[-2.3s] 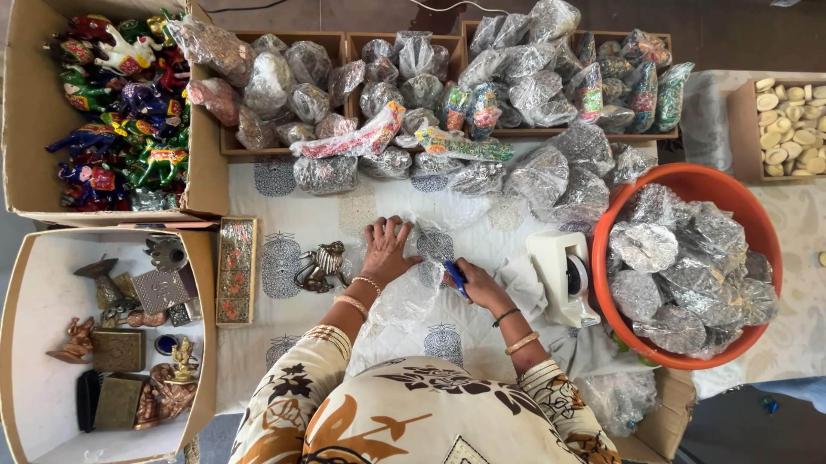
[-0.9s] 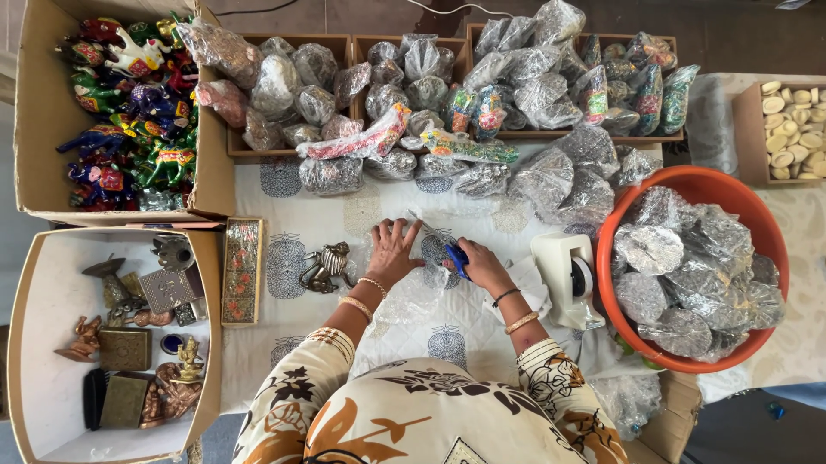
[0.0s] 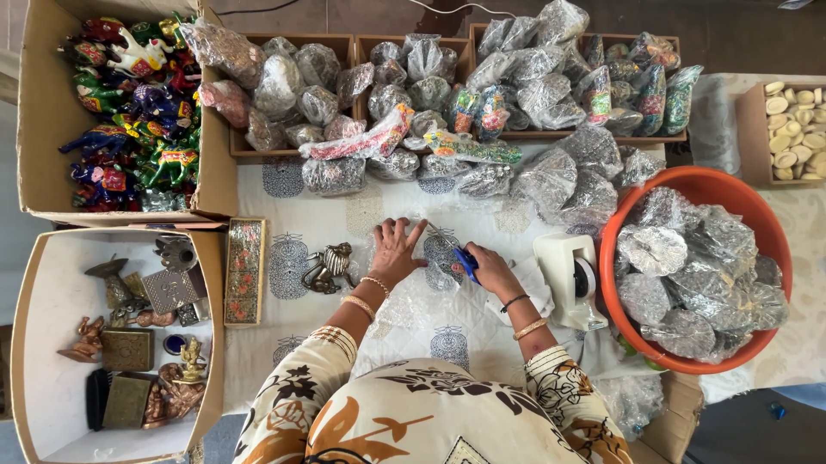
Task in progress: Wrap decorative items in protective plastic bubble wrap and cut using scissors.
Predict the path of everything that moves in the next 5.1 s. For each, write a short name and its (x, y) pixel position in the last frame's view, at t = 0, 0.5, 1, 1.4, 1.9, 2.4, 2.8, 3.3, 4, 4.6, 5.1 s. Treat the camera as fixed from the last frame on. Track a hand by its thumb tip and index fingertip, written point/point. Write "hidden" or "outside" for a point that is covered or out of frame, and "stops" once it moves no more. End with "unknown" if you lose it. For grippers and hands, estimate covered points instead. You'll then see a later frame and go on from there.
blue-handled scissors: (461, 256) (456, 246) (458, 239) (453, 233) (487, 252) (467, 216) (475, 233) stops
clear bubble wrap sheet: (418, 284) (418, 283) (419, 281) (418, 280) (416, 279) (414, 277) (410, 293) (409, 295) (411, 306) stops
bubble wrap offcut strip: hidden hidden hidden hidden hidden (475, 249) (480, 254) (598, 401) hidden hidden hidden
left hand: (426, 267)/(424, 219) (424, 266)/(425, 220) (425, 267)/(426, 221) (426, 266)/(427, 220) (425, 264)/(435, 230) (403, 257)/(442, 248) (416, 272)/(429, 248) (408, 281)/(409, 268) (429, 331)/(437, 311) (363, 302)/(369, 297) (365, 314)/(352, 310)
right hand: (451, 267)/(466, 256) (447, 259)/(462, 243) (450, 257)/(463, 232) (446, 243)/(460, 224) (493, 278)/(500, 247) (469, 238)/(470, 225) (489, 257)/(491, 254) (592, 404)/(596, 404) (506, 378)/(510, 371) (545, 392)/(551, 391) (455, 339)/(471, 318)

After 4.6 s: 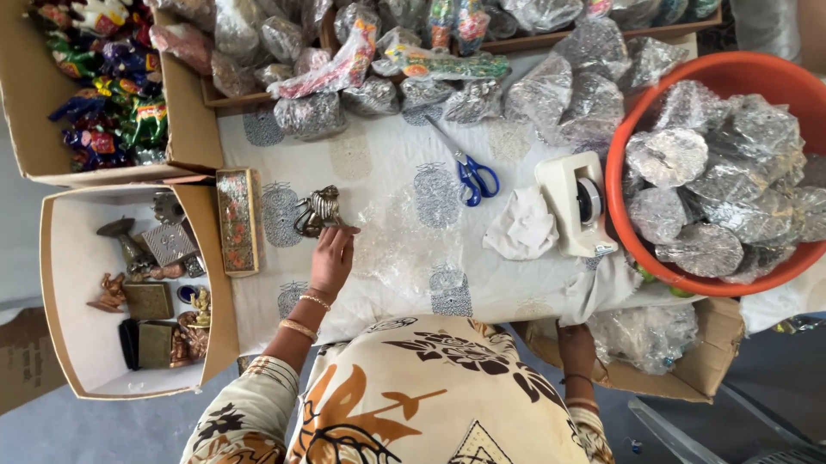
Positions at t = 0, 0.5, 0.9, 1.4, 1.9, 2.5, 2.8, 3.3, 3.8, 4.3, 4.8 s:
clear bubble wrap sheet: (400, 238) (404, 238) (400, 221) (394, 187) (414, 184) (424, 178) (423, 174) (424, 171) (417, 160) (413, 161) (411, 172)
left hand: (350, 238)/(355, 232) (360, 253)/(347, 249) (333, 225)/(324, 223) (354, 202)/(332, 174) (383, 210)/(375, 192) (403, 218)/(432, 209) (400, 221)/(430, 206) (403, 221)/(428, 206) (383, 226)/(400, 208) (399, 232)/(397, 218) (376, 229)/(387, 209)
right hand: (558, 324)/(565, 323) (447, 269)/(462, 246) (464, 218)/(457, 205) (422, 243)/(423, 218) (430, 256)/(428, 206) (434, 239)/(441, 228) (435, 233)/(437, 228) (448, 273)/(447, 268) (423, 229)/(417, 196) (416, 227)/(422, 190) (444, 236)/(449, 225)

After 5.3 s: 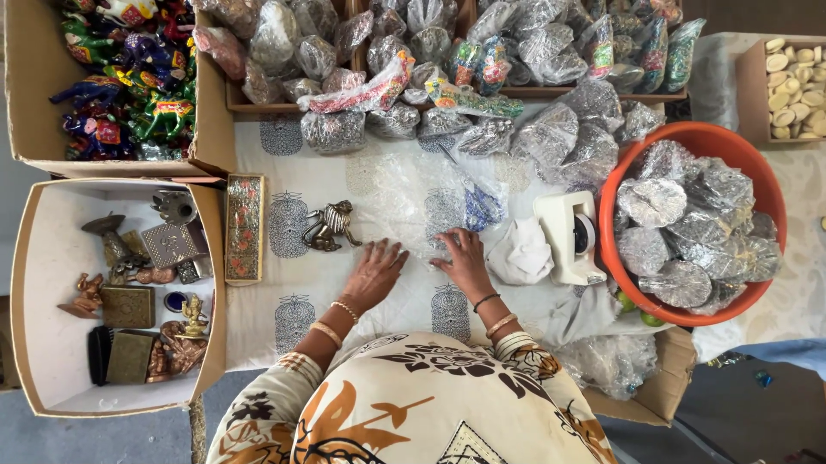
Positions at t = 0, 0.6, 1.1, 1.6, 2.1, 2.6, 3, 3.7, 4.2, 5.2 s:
blue-handled scissors: (474, 193) (474, 193) (473, 202) (497, 244) (462, 335) (440, 309) (441, 310) (431, 306) (431, 300) (422, 282)
left hand: (396, 274)/(404, 251) (401, 272)/(405, 254) (385, 256)/(384, 253) (390, 261)/(381, 242) (386, 261)/(381, 241) (392, 259)/(379, 240) (396, 263)/(378, 233) (396, 264)/(377, 231) (397, 267)/(379, 231) (405, 275)/(381, 231)
right hand: (430, 264)/(437, 236) (508, 227)/(513, 215) (485, 221)/(489, 204) (496, 263)/(502, 245) (467, 347)/(462, 333) (441, 324)/(439, 321) (442, 325)/(438, 321) (430, 318)/(430, 316) (426, 312)/(431, 313) (420, 297)/(421, 292)

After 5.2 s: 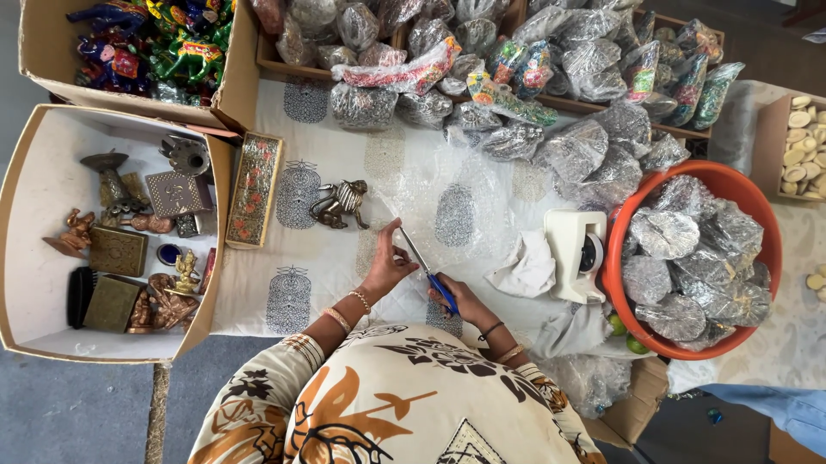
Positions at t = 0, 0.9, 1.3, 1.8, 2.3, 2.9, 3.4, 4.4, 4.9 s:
blue-handled scissors: (431, 277) (478, 257) (478, 264) (478, 264) (478, 264) (478, 264) (474, 256) (533, 250) (533, 250)
clear bubble wrap sheet: (441, 204) (449, 202) (449, 202) (449, 202) (443, 205) (453, 203) (448, 206) (424, 201) (426, 207)
small bubble wrap scrap: hidden (389, 263) (449, 279) (565, 353) hidden hidden hidden hidden hidden
left hand: (417, 268)/(401, 220) (402, 277)/(399, 245) (443, 279)/(448, 271) (436, 254)/(446, 243) (411, 252)/(413, 243) (427, 247)/(445, 212) (421, 253)/(429, 216) (414, 256)/(414, 246) (372, 228)/(357, 177)
right hand: (429, 292)/(429, 287) (473, 272)/(490, 258) (443, 298)/(448, 268) (563, 345)/(564, 351) (495, 358)/(497, 352) (562, 371)/(568, 376) (470, 276)/(488, 252) (428, 240)/(452, 212) (418, 261)/(437, 216)

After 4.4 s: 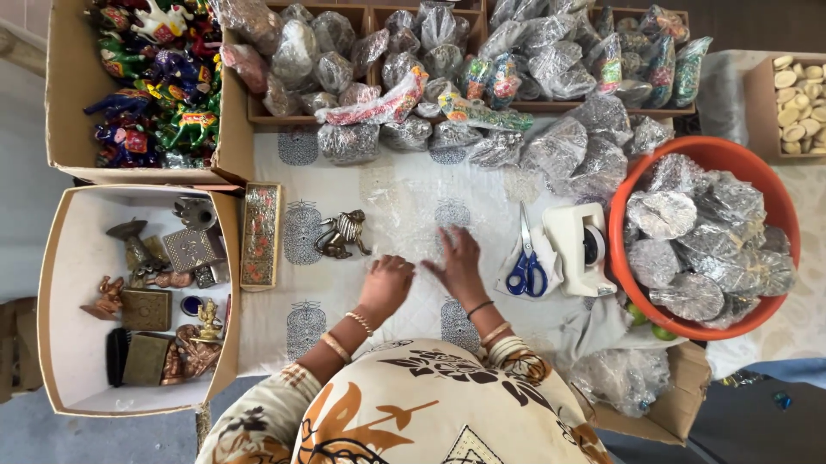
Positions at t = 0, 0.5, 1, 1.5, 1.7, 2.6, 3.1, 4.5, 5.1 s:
metal lion figurine: (342, 235) (344, 229) (368, 211) (422, 234) (420, 235) (400, 239) (408, 238) (416, 242) (419, 244)
white wiping cloth: (532, 264) (532, 264) (532, 264) (537, 259) (537, 258) (439, 228) (428, 227) (435, 217) (453, 248)
left hand: (413, 276)/(411, 266) (368, 255)/(346, 210) (373, 224)/(361, 190) (421, 248)/(427, 214) (421, 254)/(422, 212) (414, 261)/(400, 215) (416, 263)/(400, 214) (412, 271)/(406, 219) (414, 274)/(408, 223)
right hand: (422, 259)/(441, 227) (417, 280)/(427, 234) (420, 281)/(412, 246) (524, 262)/(531, 251) (544, 259)/(557, 240) (403, 242)/(396, 226) (432, 236)/(437, 217) (434, 224)/(433, 216) (450, 245)/(446, 247)

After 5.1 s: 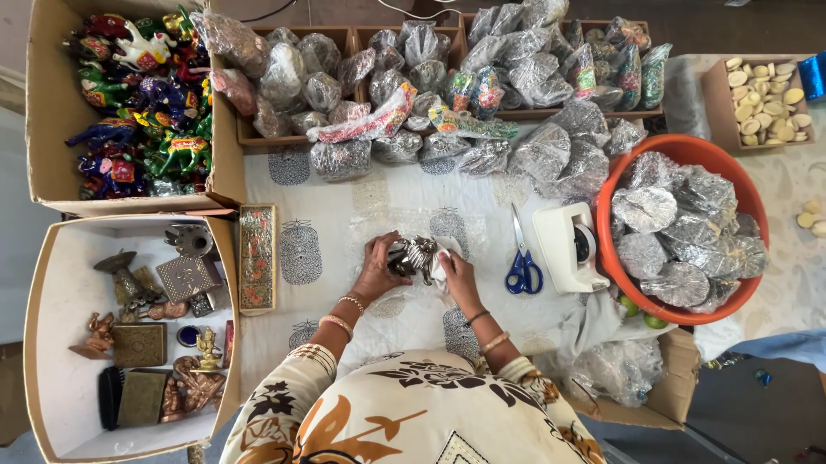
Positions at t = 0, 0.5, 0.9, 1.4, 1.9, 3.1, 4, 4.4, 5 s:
white wiping cloth: (444, 258) (452, 264) (545, 273) (550, 283) stops
left hand: (410, 286)/(400, 237) (413, 283)/(396, 233) (412, 282)/(397, 233) (406, 281)/(390, 237) (392, 296)/(366, 258) (390, 232)/(379, 227) (416, 270)/(414, 257) (375, 239)/(369, 231) (368, 225)/(358, 214)
right hand: (442, 255)/(438, 258) (447, 285)/(449, 280) (533, 289)/(548, 272) (411, 265)/(429, 238) (413, 264)/(431, 230) (417, 267)/(436, 235) (436, 260)/(436, 246) (505, 279)/(513, 266) (501, 293)/(520, 263)

